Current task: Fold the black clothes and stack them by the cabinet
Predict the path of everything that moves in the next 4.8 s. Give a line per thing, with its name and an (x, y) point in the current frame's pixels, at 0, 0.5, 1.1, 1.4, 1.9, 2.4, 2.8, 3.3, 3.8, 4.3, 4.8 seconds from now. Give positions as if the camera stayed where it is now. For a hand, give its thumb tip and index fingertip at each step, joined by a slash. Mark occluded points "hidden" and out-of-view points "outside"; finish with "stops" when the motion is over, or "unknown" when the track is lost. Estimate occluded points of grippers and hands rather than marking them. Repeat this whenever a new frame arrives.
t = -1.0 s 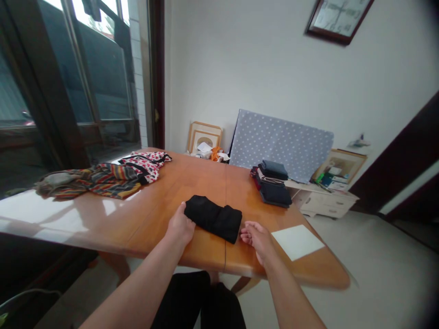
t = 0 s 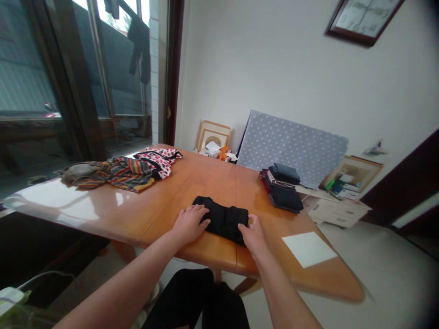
black garment: (221, 219) (220, 222) (219, 222) (220, 224) (221, 223) (222, 224) (222, 223) (222, 224) (221, 222) (220, 221) (232, 224)
left hand: (211, 221)/(211, 213) (200, 210)/(202, 206) (192, 207)/(195, 202) (194, 206)/(196, 202) (196, 207)/(199, 201) (205, 207)/(205, 202) (201, 212)/(205, 213) (209, 214)/(210, 203) (204, 196)/(205, 194) (208, 217)/(209, 205) (207, 214)/(208, 203)
right hand: (241, 223)/(248, 215) (237, 227)/(234, 218) (215, 213)/(212, 201) (215, 222)/(211, 218) (217, 230)/(211, 219) (216, 230)/(211, 219) (216, 229)/(212, 220) (216, 229)/(212, 221) (215, 227)/(213, 215) (226, 226)/(232, 212) (276, 225)/(273, 222)

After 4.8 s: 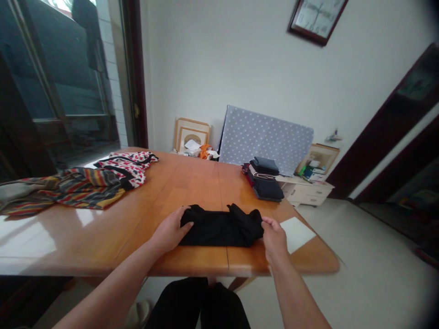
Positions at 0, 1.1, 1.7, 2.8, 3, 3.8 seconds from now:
black garment: (219, 228) (221, 227) (225, 228) (210, 236) (209, 237) (229, 219)
right hand: (263, 220)/(260, 217) (259, 231)/(257, 225) (264, 231)/(263, 223) (244, 226)/(247, 218) (247, 226)/(247, 224) (264, 217)/(259, 221)

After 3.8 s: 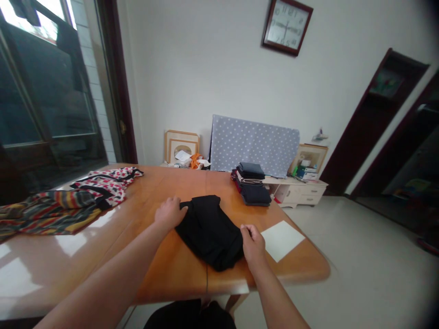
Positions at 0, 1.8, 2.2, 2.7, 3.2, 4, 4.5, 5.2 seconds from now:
black garment: (211, 232) (201, 235) (198, 236) (192, 238) (189, 247) (191, 248) (186, 252) (187, 251)
left hand: (188, 207)/(181, 203) (175, 220)/(169, 213) (175, 251)/(163, 256) (154, 245)/(151, 246) (159, 229)/(163, 222) (164, 215)/(165, 209) stops
right hand: (245, 226)/(242, 231) (239, 230)/(239, 229) (234, 233)/(238, 228) (231, 246)/(230, 233) (230, 237)/(231, 236) (213, 205)/(218, 210) (188, 195)/(191, 199) (211, 224)/(212, 222)

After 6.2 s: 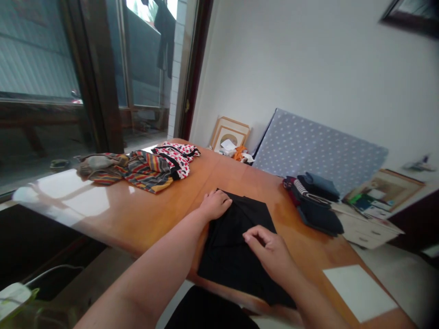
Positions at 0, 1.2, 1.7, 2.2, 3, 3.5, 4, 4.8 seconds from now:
left hand: (231, 201)/(229, 203) (229, 203)/(229, 198) (226, 207)/(226, 197) (227, 203)/(225, 196) (227, 189)/(224, 193) (240, 198)/(230, 192) unknown
right hand: (249, 238)/(246, 244) (247, 189)/(247, 192) (257, 228)/(264, 231) (228, 251)/(222, 241) (269, 219)/(273, 227) (274, 221)/(276, 227) (273, 220)/(275, 224) (262, 205)/(262, 206)

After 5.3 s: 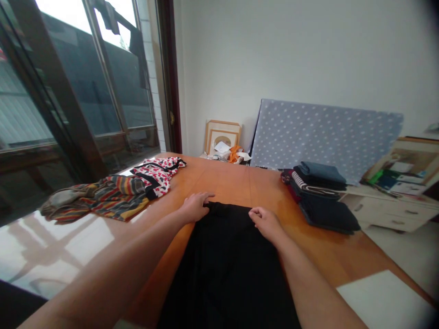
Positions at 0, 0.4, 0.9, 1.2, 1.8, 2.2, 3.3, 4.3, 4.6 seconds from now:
black garment: (228, 267) (230, 266) (228, 267) (230, 267) (228, 257) (254, 235) (262, 326) (240, 252) (243, 257)
left hand: (207, 210)/(213, 201) (203, 198)/(203, 199) (208, 208)/(209, 202) (208, 204)/(206, 203) (199, 181)/(195, 176) (193, 146)/(183, 138) (214, 170)/(211, 162) (222, 191)/(222, 189) (215, 194)/(217, 191)
right hand: (251, 213)/(250, 214) (263, 207)/(260, 209) (260, 213)/(263, 214) (266, 208)/(266, 209) (286, 192)/(285, 186) (385, 157)/(389, 146) (405, 190)/(400, 180) (271, 202)/(269, 201) (265, 208)/(263, 207)

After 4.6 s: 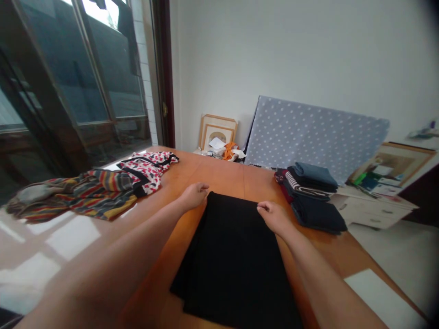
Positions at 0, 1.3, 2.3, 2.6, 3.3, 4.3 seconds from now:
black garment: (235, 258) (228, 255) (228, 257) (226, 254) (226, 258) (226, 258)
left hand: (208, 193)/(210, 190) (198, 219)/(204, 216) (197, 219)/(204, 217) (206, 229)/(208, 228) (217, 244)/(219, 219) (217, 246)/(220, 219)
right hand: (258, 209)/(256, 208) (191, 251)/(192, 257) (185, 283)/(182, 275) (204, 260)/(201, 257) (252, 216)/(260, 209) (215, 202)/(213, 197)

